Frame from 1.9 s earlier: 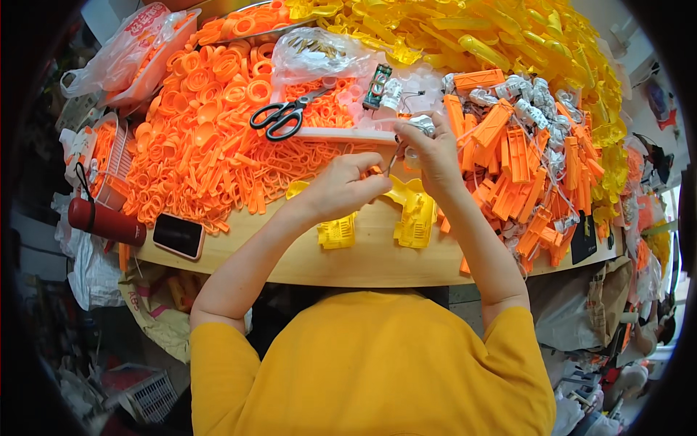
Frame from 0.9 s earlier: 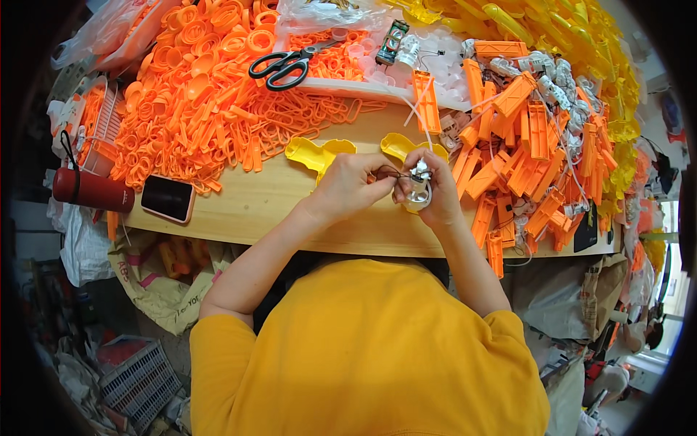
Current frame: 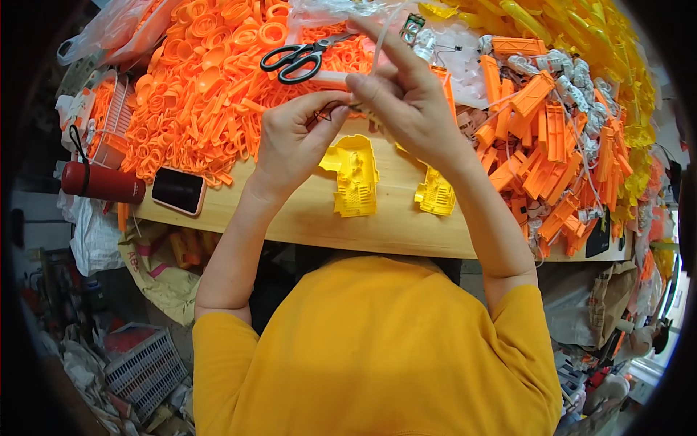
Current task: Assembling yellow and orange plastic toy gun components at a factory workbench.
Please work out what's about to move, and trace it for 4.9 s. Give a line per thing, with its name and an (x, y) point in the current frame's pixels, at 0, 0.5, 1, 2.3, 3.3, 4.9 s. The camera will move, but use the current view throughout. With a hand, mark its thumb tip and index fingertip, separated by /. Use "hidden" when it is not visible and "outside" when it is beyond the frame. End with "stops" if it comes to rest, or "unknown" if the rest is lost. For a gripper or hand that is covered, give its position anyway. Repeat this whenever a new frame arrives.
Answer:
white motor unit with clear tube: (372, 109) (375, 181) (377, 182) (388, 158) (353, 165) (320, 130)
orange wired battery holder: (334, 216) (310, 219) (291, 222) (296, 216) hidden (331, 212)
yellow toy gun shell half: (352, 174) (352, 174) (352, 174) (352, 174) (352, 174) (379, 164)
left hand: (345, 113)/(345, 108) (340, 174)/(341, 166) (346, 177)/(345, 173) (377, 184)/(389, 159) (357, 176)/(342, 150) (324, 139)/(330, 130)
right hand: (355, 88)/(356, 30) (361, 153)/(360, 124) (361, 152)/(358, 130) (386, 165)/(396, 113) (634, 378)/(613, 362) (366, 191)/(397, 144)

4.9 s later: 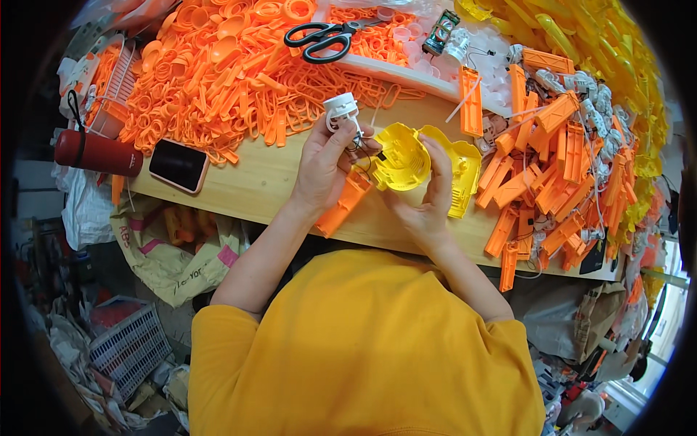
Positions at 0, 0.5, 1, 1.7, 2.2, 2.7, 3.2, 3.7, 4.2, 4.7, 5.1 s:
white motor unit with clear tube: (344, 116) (344, 108) (385, 98) (381, 121) (379, 150) (382, 145) (389, 151) (410, 152) (414, 167) stops
orange wired battery holder: (344, 203) (376, 200) (308, 196) stops
yellow toy gun shell half: (400, 158) (407, 159) (392, 172) (380, 183) (393, 170) (391, 167) (398, 168) (378, 190) (376, 175) (384, 151) (388, 152)
left hand: (347, 125)/(354, 116) (353, 122)/(353, 112) (387, 113)/(378, 87) (383, 144)/(375, 110) (379, 167)/(377, 132) (382, 165)/(379, 131) (379, 170)/(380, 131) (398, 166)/(404, 128) (395, 169)/(405, 146) (397, 182)/(401, 176) (389, 174)/(394, 163)
right hand: (383, 185)/(424, 141) (381, 163)/(411, 145) (399, 150)/(398, 118) (375, 166)/(404, 119) (375, 175)/(418, 119) (376, 176)/(405, 122) (365, 168)/(397, 135) (410, 156)/(419, 139) (415, 178)/(427, 156) (410, 179)/(418, 168) (407, 172)/(420, 164)

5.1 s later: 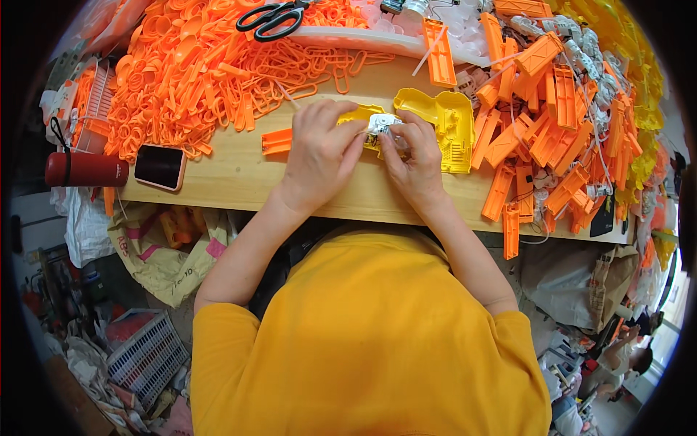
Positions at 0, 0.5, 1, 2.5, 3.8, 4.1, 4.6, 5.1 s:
white motor unit with clear tube: (383, 126) (382, 125) (381, 126) (378, 127) (373, 119) stops
orange wired battery holder: (279, 142) (279, 142) (279, 142) (315, 125) (339, 124) stops
yellow toy gun shell half: (360, 120) (352, 118) (349, 121) (342, 126) (350, 118) (341, 113) stops
left hand: (361, 141)/(364, 129) (364, 150)/(361, 147) (375, 177)/(374, 169) (316, 141)/(315, 109) (341, 120)/(340, 93) (348, 20)/(336, 18) (350, 23)/(338, 19) (345, 8)/outside
right hand: (384, 138)/(395, 128) (384, 141)/(393, 129) (376, 142)/(390, 129) (376, 142)/(391, 128) (373, 134)/(386, 119) (370, 132)/(382, 117) (362, 131)/(373, 117) (367, 133)/(379, 120)

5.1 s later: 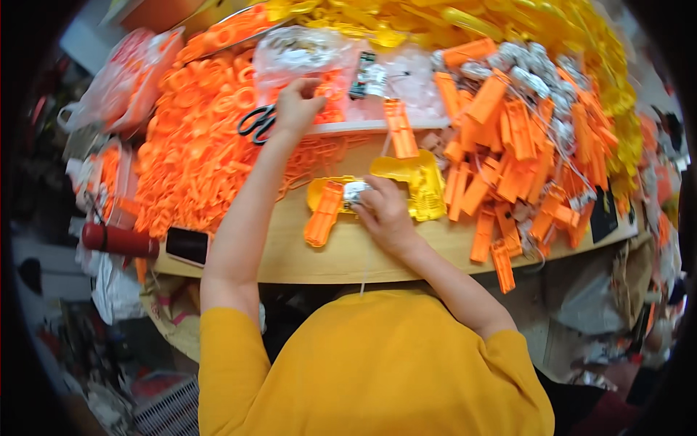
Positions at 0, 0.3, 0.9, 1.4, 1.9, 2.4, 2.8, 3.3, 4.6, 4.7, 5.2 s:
small orange ring trigger: hidden hidden (326, 94) (328, 161) (336, 220) (340, 217) stops
dark green battery pack: (362, 75) (362, 75) (362, 75) (362, 75) (362, 75) (362, 75) (362, 75) (362, 75) (287, 113) (290, 131) (302, 147)
left hand: (321, 98)/(318, 84) (325, 93)/(321, 82) (322, 95)/(317, 91) (323, 165)/(322, 162) (335, 226)/(335, 222) (340, 225)/(340, 222) (343, 226)/(342, 221) (344, 101)/(337, 91) (315, 110)/(295, 109) (321, 130)/(294, 125) (335, 156)/(305, 148)
right hand: (357, 208)/(364, 196) (357, 208)/(364, 195) (356, 209)/(362, 196) (358, 206)/(365, 193) (358, 206)/(364, 193) (357, 208)/(363, 195) (358, 207)/(364, 194) (357, 208)/(362, 194) (371, 204)/(362, 192) (356, 217)/(361, 209) (346, 232)/(355, 222)

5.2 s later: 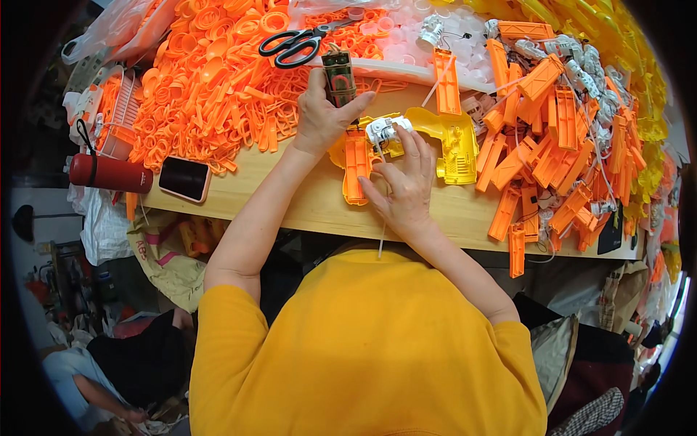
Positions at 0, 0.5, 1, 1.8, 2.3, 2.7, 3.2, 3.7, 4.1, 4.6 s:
white motor unit with clear tube: (388, 130) (390, 126) (396, 123) (385, 112) (381, 104) stops
yellow toy gun shell half: (354, 146) (356, 144) (357, 141) (349, 120) (349, 109) stops
dark green battery pack: (340, 77) (336, 78) (382, 23) (390, 28) stops
black-handled scissors: (302, 43) (302, 43) (302, 43) (313, 40) (276, 108) (326, 230) (336, 230) (320, 219) (286, 88) (313, 41)
left hand: (375, 95)/(341, 81) (371, 93)/(336, 84) (385, 42)/(362, 29) (308, 42)/(300, 30) (288, 135)/(278, 105) (320, 256)/(321, 233) (334, 253)/(331, 240) (316, 240)/(315, 225) (288, 110)/(281, 84) (311, 48)/(312, 35)
right hand: (369, 179)/(381, 171) (369, 176)/(381, 171) (367, 178)/(381, 172) (353, 153)/(371, 149) (380, 176)/(395, 164) (381, 201)/(388, 200) unknown

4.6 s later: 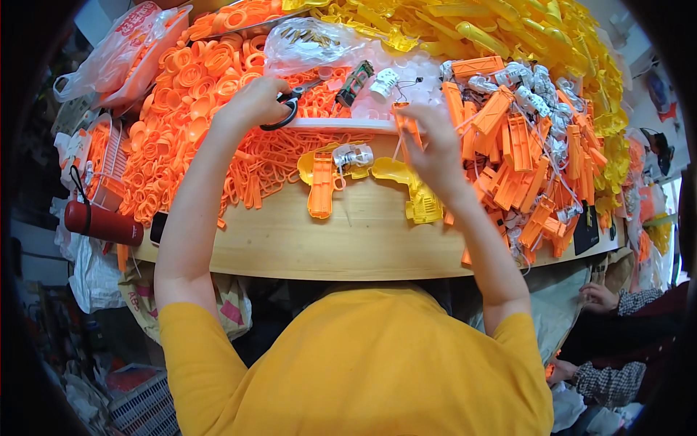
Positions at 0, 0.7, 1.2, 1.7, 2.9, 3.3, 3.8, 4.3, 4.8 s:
small translucent round cap: hidden hidden (402, 157) (373, 206) (372, 208) (356, 213) (352, 207) (348, 202) (345, 197)
left hand: (285, 108)/(284, 94) (346, 216)/(345, 215) (356, 206)/(354, 200) (356, 211)/(355, 208) (361, 216)/(359, 208) (356, 228)/(359, 203) (383, 228)/(387, 215) (366, 221)/(365, 200) (350, 205)/(347, 187)
right hand: (400, 133)/(398, 117) (421, 98)/(427, 99) (408, 165)/(406, 161) (387, 207)/(380, 202) (379, 215)/(377, 210) (361, 217)/(362, 207) (387, 220)/(386, 219) (386, 211)/(388, 213) (391, 196)/(385, 176)

